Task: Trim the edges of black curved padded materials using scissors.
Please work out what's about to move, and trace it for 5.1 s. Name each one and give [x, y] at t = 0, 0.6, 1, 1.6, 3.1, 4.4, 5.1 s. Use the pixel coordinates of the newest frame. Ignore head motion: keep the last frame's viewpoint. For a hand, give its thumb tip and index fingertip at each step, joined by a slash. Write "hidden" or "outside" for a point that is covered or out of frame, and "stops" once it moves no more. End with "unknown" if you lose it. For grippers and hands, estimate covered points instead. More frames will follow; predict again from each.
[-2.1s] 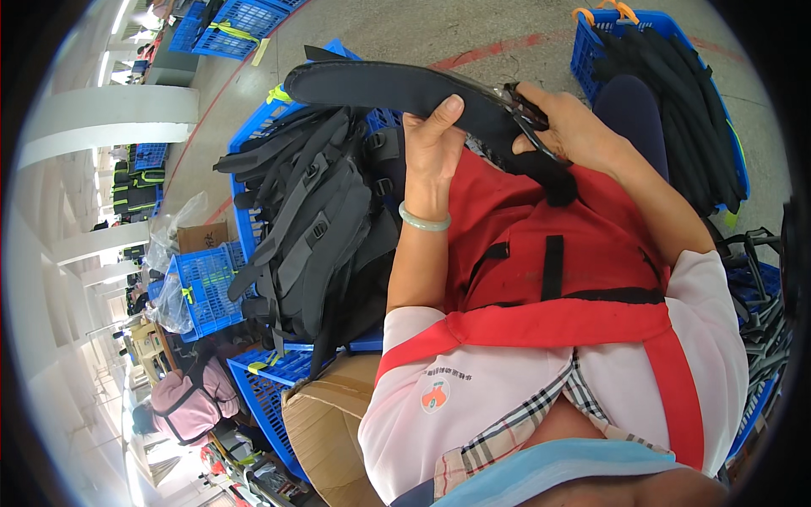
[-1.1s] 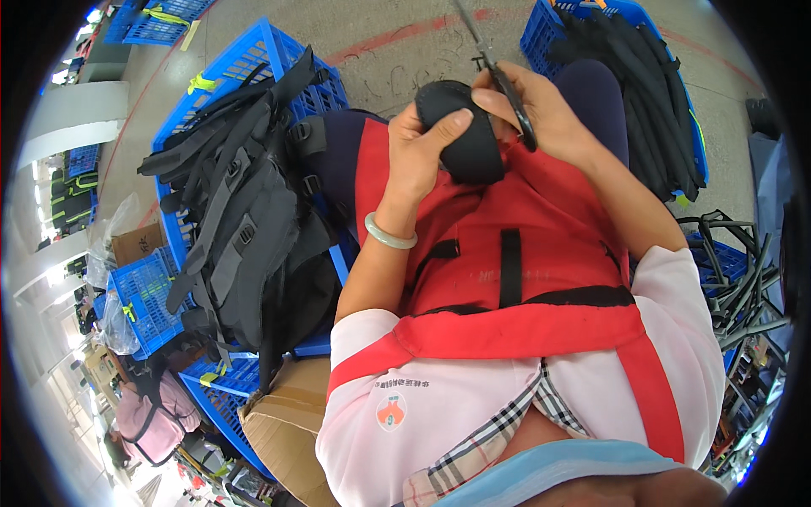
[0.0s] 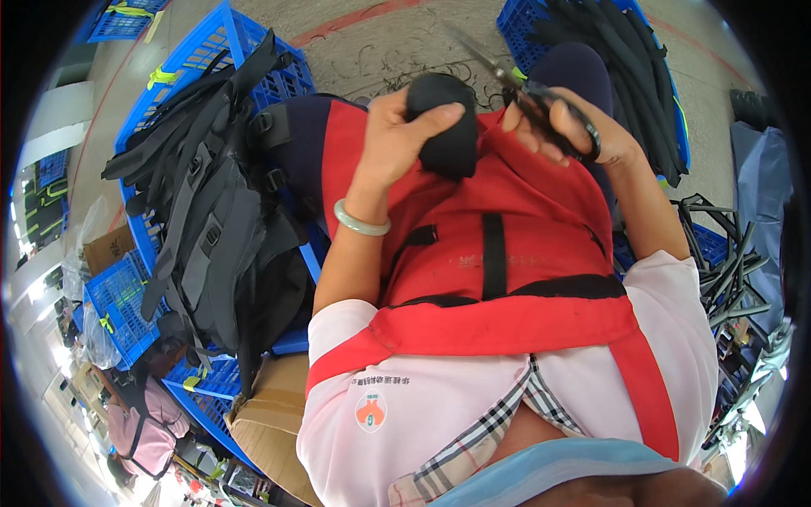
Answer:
black-handled scissors: [522, 89] [494, 110] [486, 110] [503, 113] [505, 114] [508, 121] [515, 119]
black curved padded strap: [446, 127] [432, 121] [434, 122] [445, 126] [447, 129] [445, 134] [455, 141]
left hand: [455, 109]/[457, 102] [419, 90]/[418, 83] [425, 93]/[419, 85] [440, 90]/[440, 80] [439, 89]/[437, 84] [440, 91]/[437, 87] [460, 100]/[459, 98]
right hand: [564, 107]/[512, 130] [491, 172]/[508, 116] [482, 168]/[501, 121] [502, 168]/[517, 126] [500, 167]/[518, 126] [502, 172]/[521, 135] [510, 167]/[534, 136]

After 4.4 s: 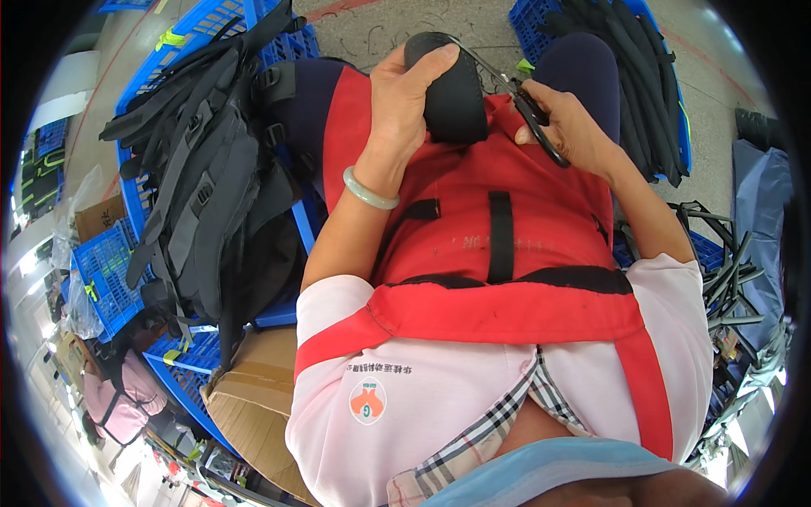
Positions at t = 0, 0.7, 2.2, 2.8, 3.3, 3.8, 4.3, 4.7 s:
black-handled scissors: [516, 93] [523, 90] [569, 118] [588, 121] [600, 110] [566, 60] [575, 64] [510, 79]
black curved padded strap: [454, 95] [463, 101] [494, 131] [511, 149] [518, 157] [520, 99] [414, 29] [357, 24]
left hand: [452, 53]/[449, 49] [471, 62]/[470, 61] [512, 102]/[514, 104] [539, 127]/[539, 125] [547, 139]/[543, 139] [497, 78]/[481, 48] [481, 56]/[500, 39] [418, 54]/[403, 26]
right hand: [508, 140]/[527, 108] [516, 136]/[540, 110] [576, 169]/[590, 141] [594, 165]/[615, 127] [617, 156]/[635, 104] [547, 77]/[554, 65] [529, 70]/[547, 69] [504, 128]/[519, 104]

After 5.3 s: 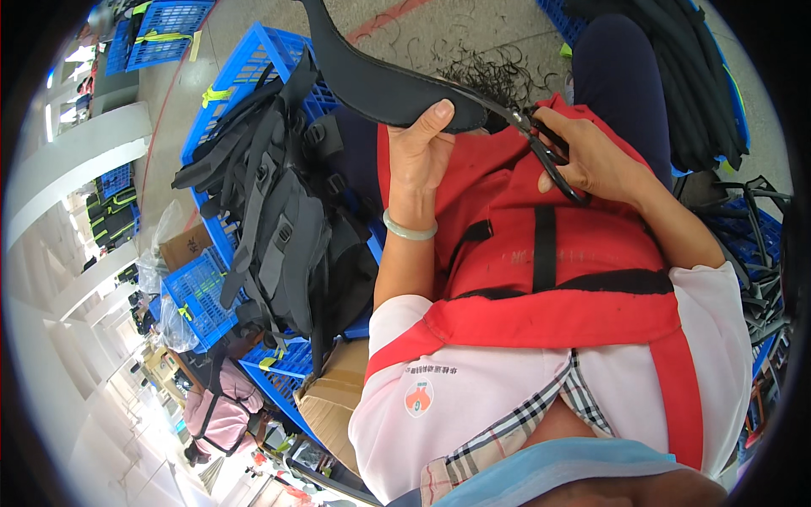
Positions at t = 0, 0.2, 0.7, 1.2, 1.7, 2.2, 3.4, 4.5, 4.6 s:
black-handled scissors: [526, 125] [524, 128] [531, 129] [532, 125] [526, 124] [526, 125] [521, 103] [496, 119] [497, 121]
black curved padded strap: [378, 89] [381, 91] [385, 92] [386, 92] [395, 93] [393, 95] [435, 128] [402, 115] [403, 115]
left hand: [447, 111]/[433, 83] [448, 112]/[432, 84] [452, 112]/[435, 84] [461, 116]/[442, 87] [471, 120]/[455, 104] [475, 127]/[459, 106] [417, 113]/[421, 99] [433, 127]/[424, 107] [436, 128]/[428, 106]
right hand: [532, 188]/[539, 134] [532, 191]/[543, 140] [534, 190]/[550, 143] [538, 185]/[548, 131] [533, 179]/[545, 135] [538, 180]/[553, 138] [544, 150]/[536, 111] [526, 167]/[516, 116] [521, 164]/[513, 111]

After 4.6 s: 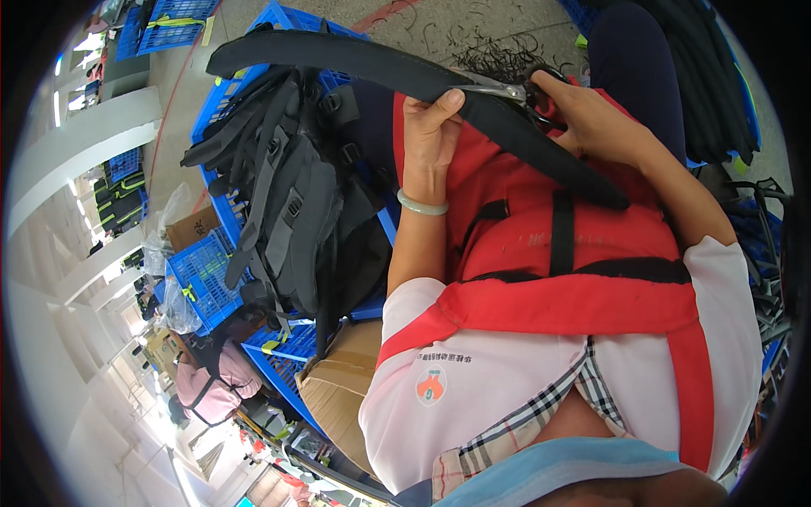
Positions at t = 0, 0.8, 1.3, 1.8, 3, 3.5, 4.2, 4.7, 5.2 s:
black-handled scissors: [517, 94] [536, 58] [693, 34] [686, 52] [665, 49] outside [554, 14] [457, 89] [524, 71]
black curved padded strap: [424, 80] [457, 85] [640, 33] [686, 38] [686, 38] hidden hidden hidden hidden
black curved padded strap: hidden hidden hidden hidden hidden [258, 140] [277, 142] [304, 163] [339, 77]
left hand: [456, 95]/[449, 74] [453, 85]/[447, 68] [519, 43]/[528, 35] [521, 65]/[525, 58] [542, 88]/[545, 80] [443, 95]/[442, 81] [250, 182]/[246, 169] [411, 132]/[435, 106] [457, 105]/[447, 87]
right hand: [541, 138]/[533, 85] [535, 94]/[538, 77] [664, 18]/[653, 13] [679, 63]/[686, 62] [649, 41]/[652, 48] outside [572, 25]/[564, 5] [484, 126]/[477, 91] [505, 111]/[512, 91]

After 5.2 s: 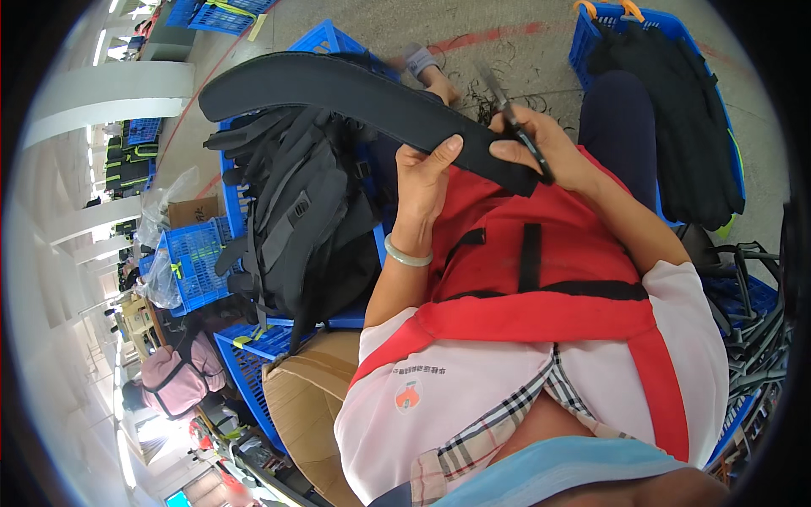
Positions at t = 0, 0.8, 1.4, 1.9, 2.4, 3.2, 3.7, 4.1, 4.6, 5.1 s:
black-handled scissors: [513, 120] [515, 63] [491, 127] [482, 110] [479, 113] [492, 101] [503, 11] [538, 49] [551, 112] [550, 125]
black curved padded strap: [374, 99] [391, 77] [393, 93] [403, 94] [400, 97] [393, 92] [499, 73] [508, 101] [487, 124] [490, 124]
left hand: [456, 141]/[451, 126] [478, 135]/[476, 125] [407, 101]/[398, 86] [428, 105]/[414, 90] [431, 107]/[418, 93] [420, 96]/[404, 84] [543, 123]/[538, 112] [515, 118]/[503, 87] [486, 107]/[487, 93] [481, 102]/[484, 92]
right hand: [492, 151]/[501, 136] [497, 79]/[503, 71] [493, 144]/[500, 124] [486, 148]/[498, 107] [483, 157]/[496, 116] [493, 137]/[503, 106] [482, 39]/[497, 24] [516, 76]/[528, 69] [551, 153]/[565, 123] [547, 167]/[564, 133]

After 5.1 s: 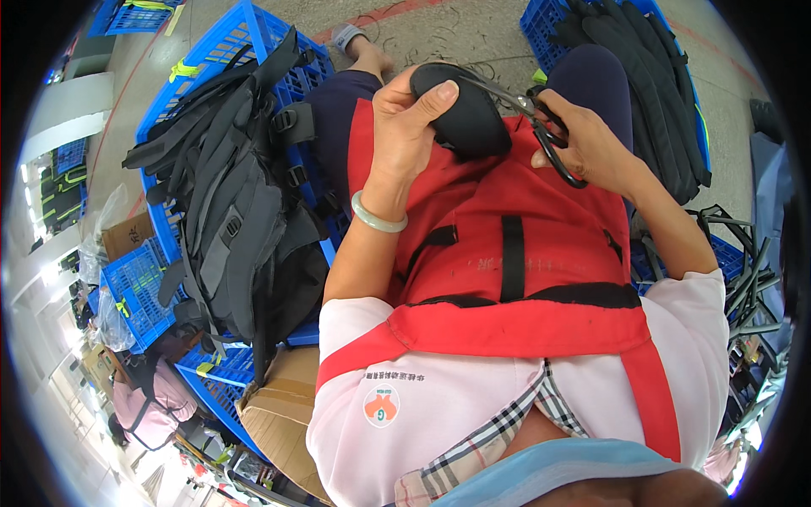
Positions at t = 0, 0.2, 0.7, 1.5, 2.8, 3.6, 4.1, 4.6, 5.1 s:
black-handled scissors: [530, 112] [522, 112] [534, 114] [565, 121] [637, 146] [636, 128] [584, 137] [546, 146] [535, 153]
black curved padded strap: [466, 117] [465, 115] [473, 117] [498, 129] [564, 158] [510, 125] [458, 80] [405, 64] [405, 84]
left hand: [453, 87]/[454, 74] [449, 84]/[450, 75] [461, 87]/[461, 78] [506, 110]/[507, 93] [585, 169]/[582, 161] [526, 171]/[535, 171] [507, 106]/[503, 83] [504, 129]/[491, 96] [484, 137]/[474, 114]
right hand: [527, 162]/[545, 120] [515, 161]/[533, 122] [531, 174]/[545, 131] [563, 169]/[582, 136] [653, 192]/[665, 142] [641, 163]/[666, 142] [569, 178]/[599, 151] [542, 211]/[558, 151] [534, 210]/[546, 165]

